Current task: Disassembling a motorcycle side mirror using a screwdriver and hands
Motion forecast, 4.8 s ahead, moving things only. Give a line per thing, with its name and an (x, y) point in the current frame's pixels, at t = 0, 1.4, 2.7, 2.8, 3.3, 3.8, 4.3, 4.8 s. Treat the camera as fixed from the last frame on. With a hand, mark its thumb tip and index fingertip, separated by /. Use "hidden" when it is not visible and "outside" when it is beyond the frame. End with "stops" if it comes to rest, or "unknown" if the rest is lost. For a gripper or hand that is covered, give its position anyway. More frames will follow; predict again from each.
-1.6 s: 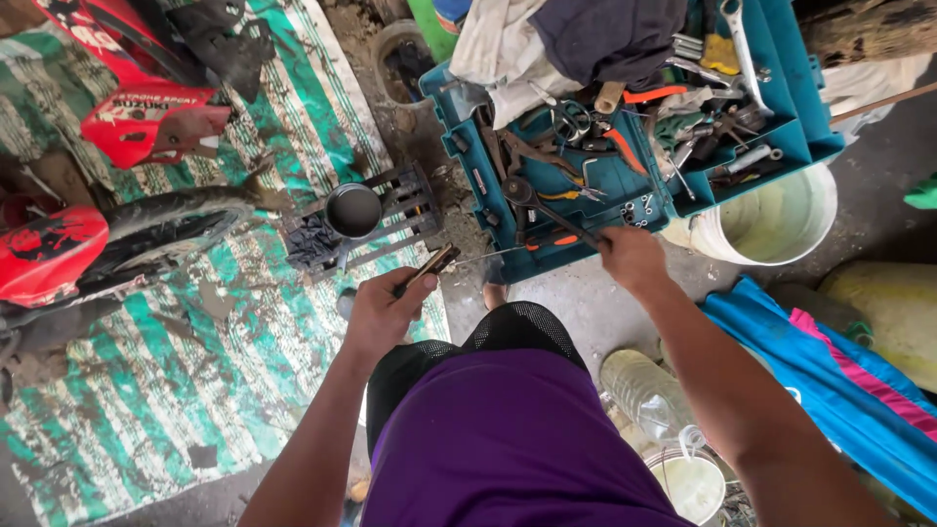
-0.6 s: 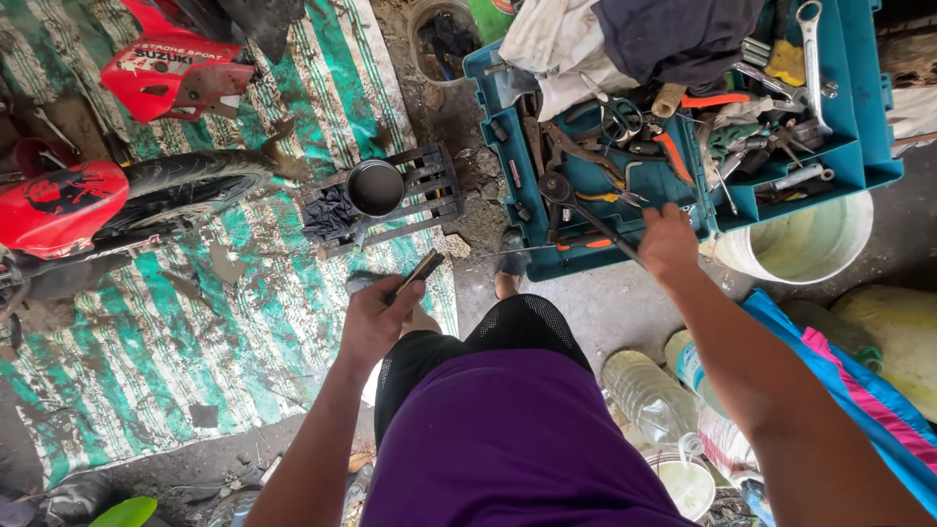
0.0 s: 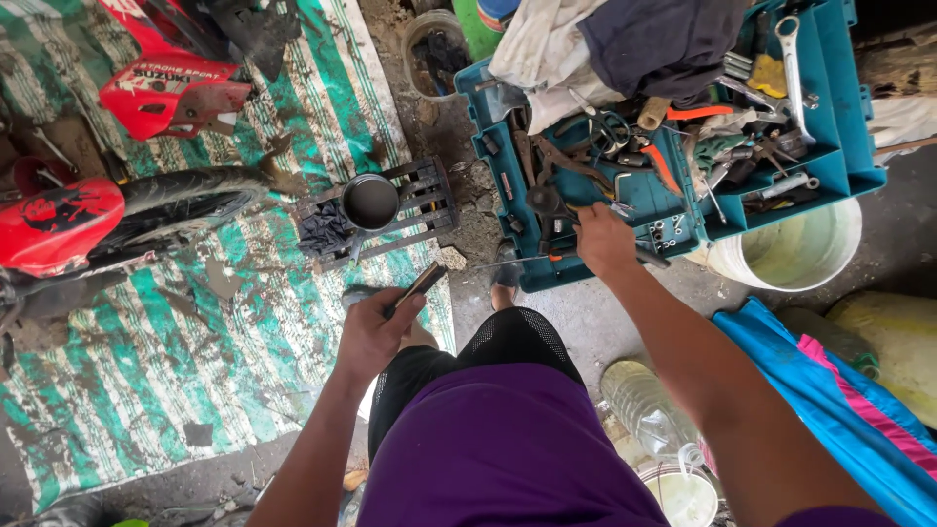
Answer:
side mirror with metal stem: (419, 287) (405, 285) (291, 373) (289, 370) (307, 374) (314, 374) (331, 360) (324, 354)
long dark ratchet wrench: (593, 227) (664, 231) stops
small silver socket: hidden hidden (405, 303) (403, 300) (399, 317) (418, 326) (422, 323) (410, 330)
left hand: (421, 299)/(418, 317) (404, 287)/(420, 272) (312, 386)/(293, 348) (313, 385)/(295, 350) (324, 391)/(315, 352) (332, 391)/(328, 347) (345, 378)/(342, 333) (338, 373)/(336, 328)
right hand: (577, 225)/(585, 216) (550, 230)/(567, 226) (422, 309)/(385, 292) (423, 306)/(384, 290) (422, 317)/(377, 307) (428, 341)/(398, 318) (414, 341)/(401, 309) (402, 356)/(383, 323)

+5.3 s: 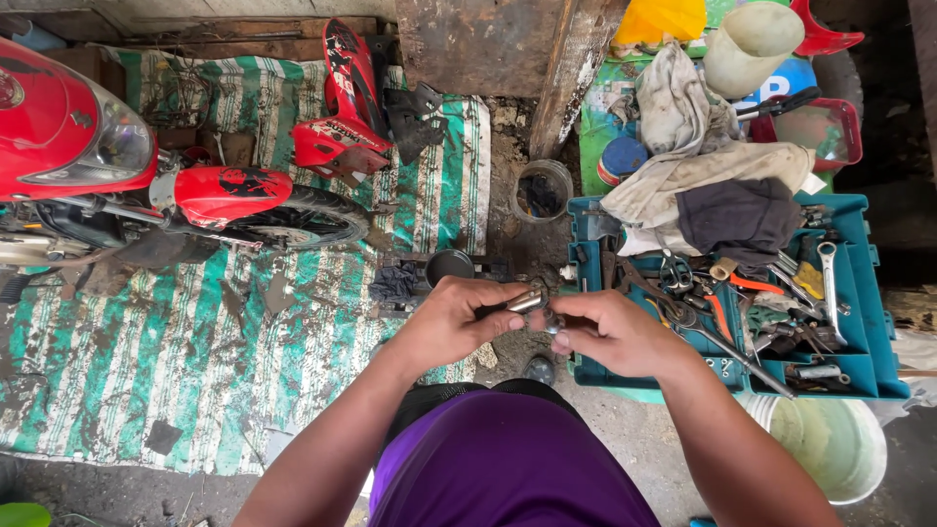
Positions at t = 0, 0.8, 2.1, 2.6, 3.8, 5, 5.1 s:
side mirror with metal stem: (523, 302) (525, 305) (527, 317) (520, 318) (546, 323) (567, 330) (571, 333)
small silver socket: (553, 328) (555, 327) (561, 336) (553, 329) hidden (704, 394) hidden
left hand: (525, 318)/(536, 286) (525, 322)/(541, 291) (533, 336)/(546, 306) (524, 337)/(536, 309) (547, 335)/(556, 314) (569, 342)/(564, 329) (569, 344)/(569, 327)
right hand: (553, 341)/(541, 328) (549, 344)/(537, 319) (543, 346)/(541, 340) (531, 341)/(538, 336) (607, 342)/(606, 338) (700, 394)/(699, 381) (687, 399)/(689, 386)

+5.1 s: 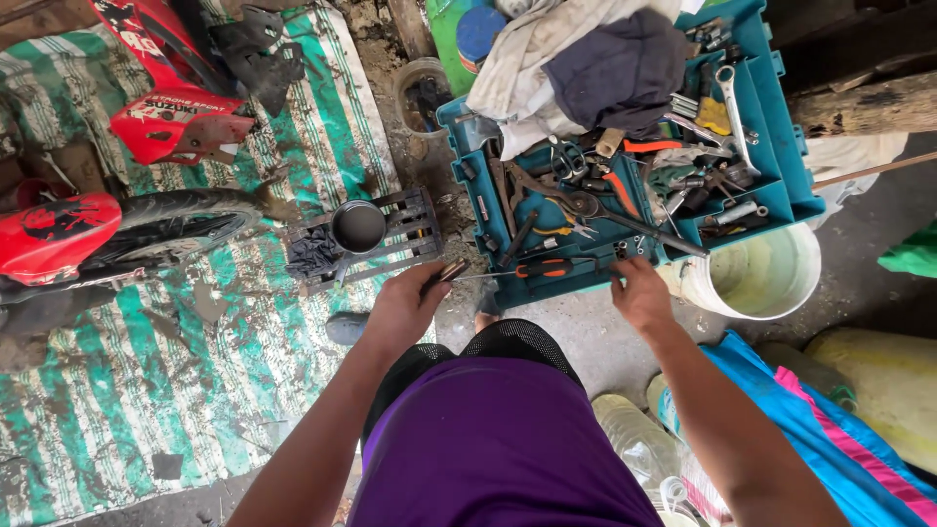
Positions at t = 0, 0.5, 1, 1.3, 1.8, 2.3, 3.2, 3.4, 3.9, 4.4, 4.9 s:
side mirror with metal stem: (447, 274) (447, 294) (437, 293) (434, 301) (331, 296) (297, 295) (321, 336) (303, 339) (242, 354) (227, 358) (226, 362)
thin black screwdriver: hidden hidden hidden hidden hidden (462, 280) (404, 290) (412, 284) (381, 301) (372, 314) (386, 316)
left hand: (446, 287)/(444, 266) (450, 321)/(447, 285) (446, 316)/(435, 283) (442, 317)/(435, 292) (386, 315)/(389, 280) (358, 315)/(365, 280) (324, 356)/(326, 327) (309, 363)/(301, 314) (253, 371)/(240, 337) (244, 370)/(228, 339) (242, 379)/(229, 338)
right hand: (611, 278)/(610, 265) (632, 236)/(632, 226) (581, 260)/(581, 258) (591, 266)/(598, 262) (598, 266)/(589, 252) (491, 278)/(482, 266) (403, 309)/(374, 292) (408, 294)/(380, 280) (371, 311)/(367, 299) (367, 326)/(356, 308) (369, 327)/(362, 313)

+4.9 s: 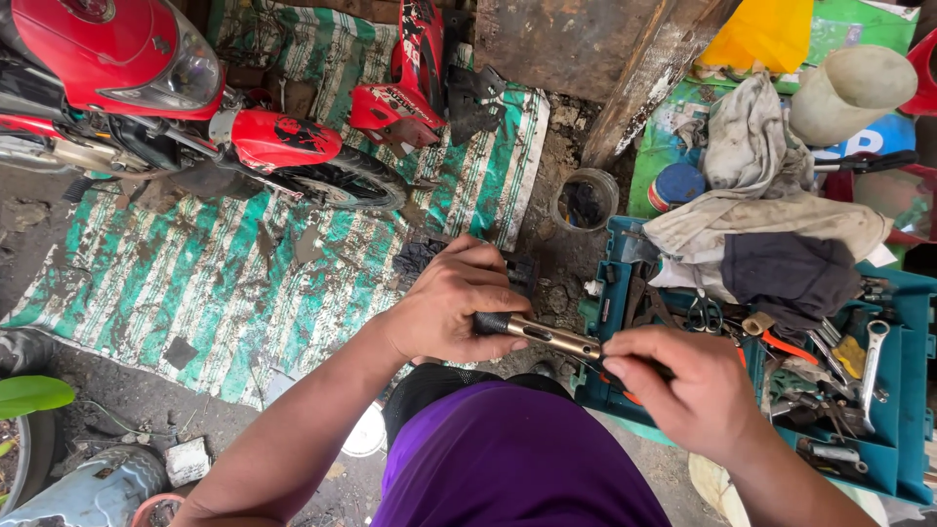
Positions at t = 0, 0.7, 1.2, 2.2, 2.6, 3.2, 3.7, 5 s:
side mirror with metal stem: (520, 326) (489, 332) (485, 344) (483, 337) (500, 344) (493, 340) (488, 339) (467, 303)
thin black screwdriver: (632, 363) (682, 378) (662, 409) (657, 396) (625, 389) (593, 378) (589, 370) (607, 327)
left hand: (530, 345)/(528, 311) (497, 347)/(501, 321) (494, 362)/(499, 336) (492, 354)/(496, 329) (510, 360)/(508, 330) (504, 355)/(501, 327) (501, 354)/(496, 326) (480, 324)/(465, 305)
right hand: (613, 363)/(610, 350) (705, 398)/(696, 378) (690, 427)/(686, 401) (673, 411)/(671, 388) (611, 389)/(600, 372) (590, 395)/(583, 366) (581, 366)/(571, 364) (620, 365)/(600, 343)

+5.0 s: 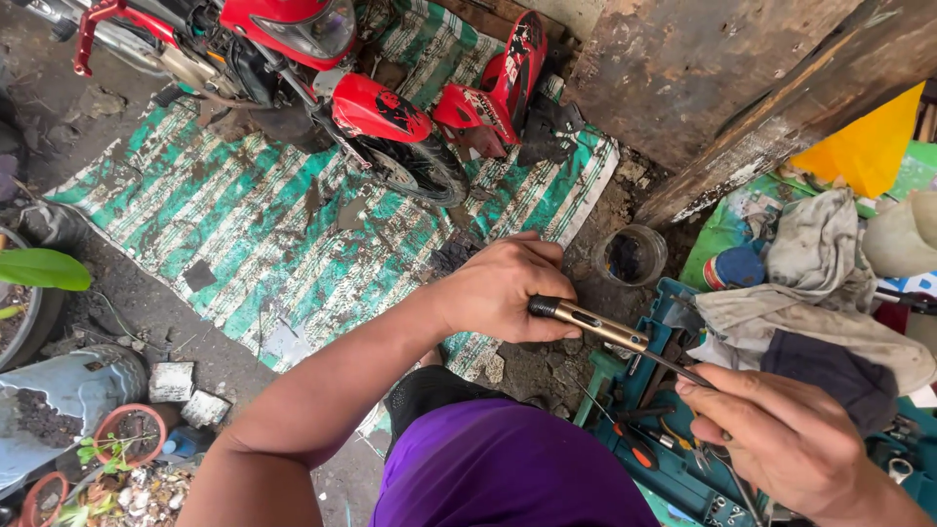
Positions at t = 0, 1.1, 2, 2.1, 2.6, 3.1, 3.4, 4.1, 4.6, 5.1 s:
side mirror with metal stem: (571, 313) (624, 316) (629, 322) (627, 318) (595, 343) (595, 331) (594, 338) (580, 322) (589, 335) (590, 330)
thin black screwdriver: (694, 378) (715, 368) (708, 379) (699, 380) (651, 401) (642, 378) (643, 378) (614, 353) (636, 379) (630, 358)
left hand: (580, 336)/(567, 314) (625, 356)/(589, 320) (611, 382)/(618, 310) (589, 376)/(630, 291) (553, 335)/(573, 310) (569, 318)/(573, 302) (564, 324)/(573, 312) (578, 337)/(563, 312) (563, 329)/(590, 314) (577, 317)/(586, 307)
right hand: (696, 418)/(685, 391) (722, 372)/(714, 363) (714, 390)/(681, 397) (710, 392)/(672, 397) (653, 406)/(626, 416) (628, 383)/(612, 384) (614, 382)/(643, 407) (592, 352)/(618, 347) (616, 344)/(596, 373) (618, 357)/(600, 366)

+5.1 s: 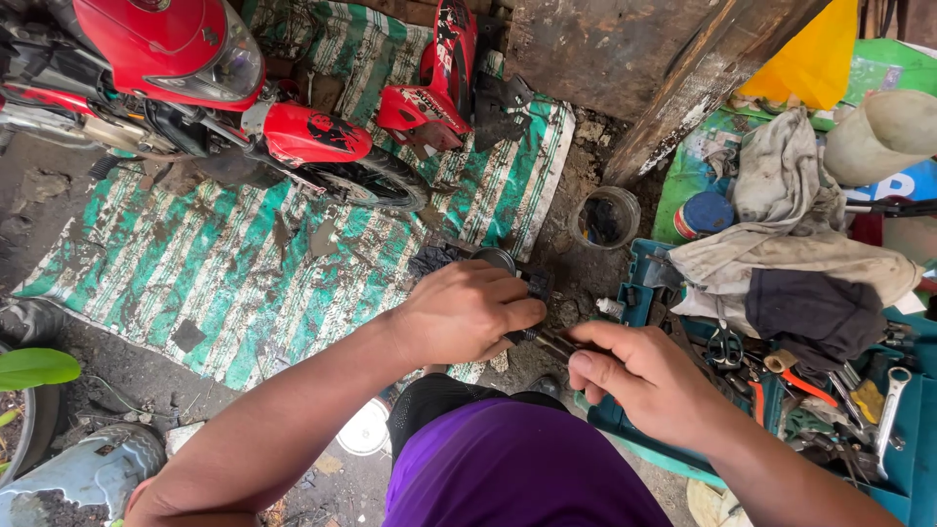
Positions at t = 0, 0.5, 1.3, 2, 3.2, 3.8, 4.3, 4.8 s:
side mirror with metal stem: (542, 337) (538, 339) (522, 338) (528, 342) (532, 352) (529, 342) (533, 344) (524, 357)
thin black screwdriver: (589, 356) (594, 355) (637, 389) (630, 401) (603, 386) (611, 385) (621, 389) (601, 393)
left hand: (527, 326)/(532, 314) (516, 329)/(529, 315) (524, 358)/(525, 310) (527, 359)/(526, 316) (532, 370)/(526, 323) (532, 361)/(521, 315) (532, 362)/(523, 316) (521, 374)/(523, 340)
right hand: (575, 358)/(562, 368) (566, 365)/(571, 357) (654, 404)/(636, 389) (638, 418)/(612, 392) (609, 391)/(596, 415) (614, 400)/(589, 400) (607, 400)/(589, 403) (585, 396)/(586, 403)

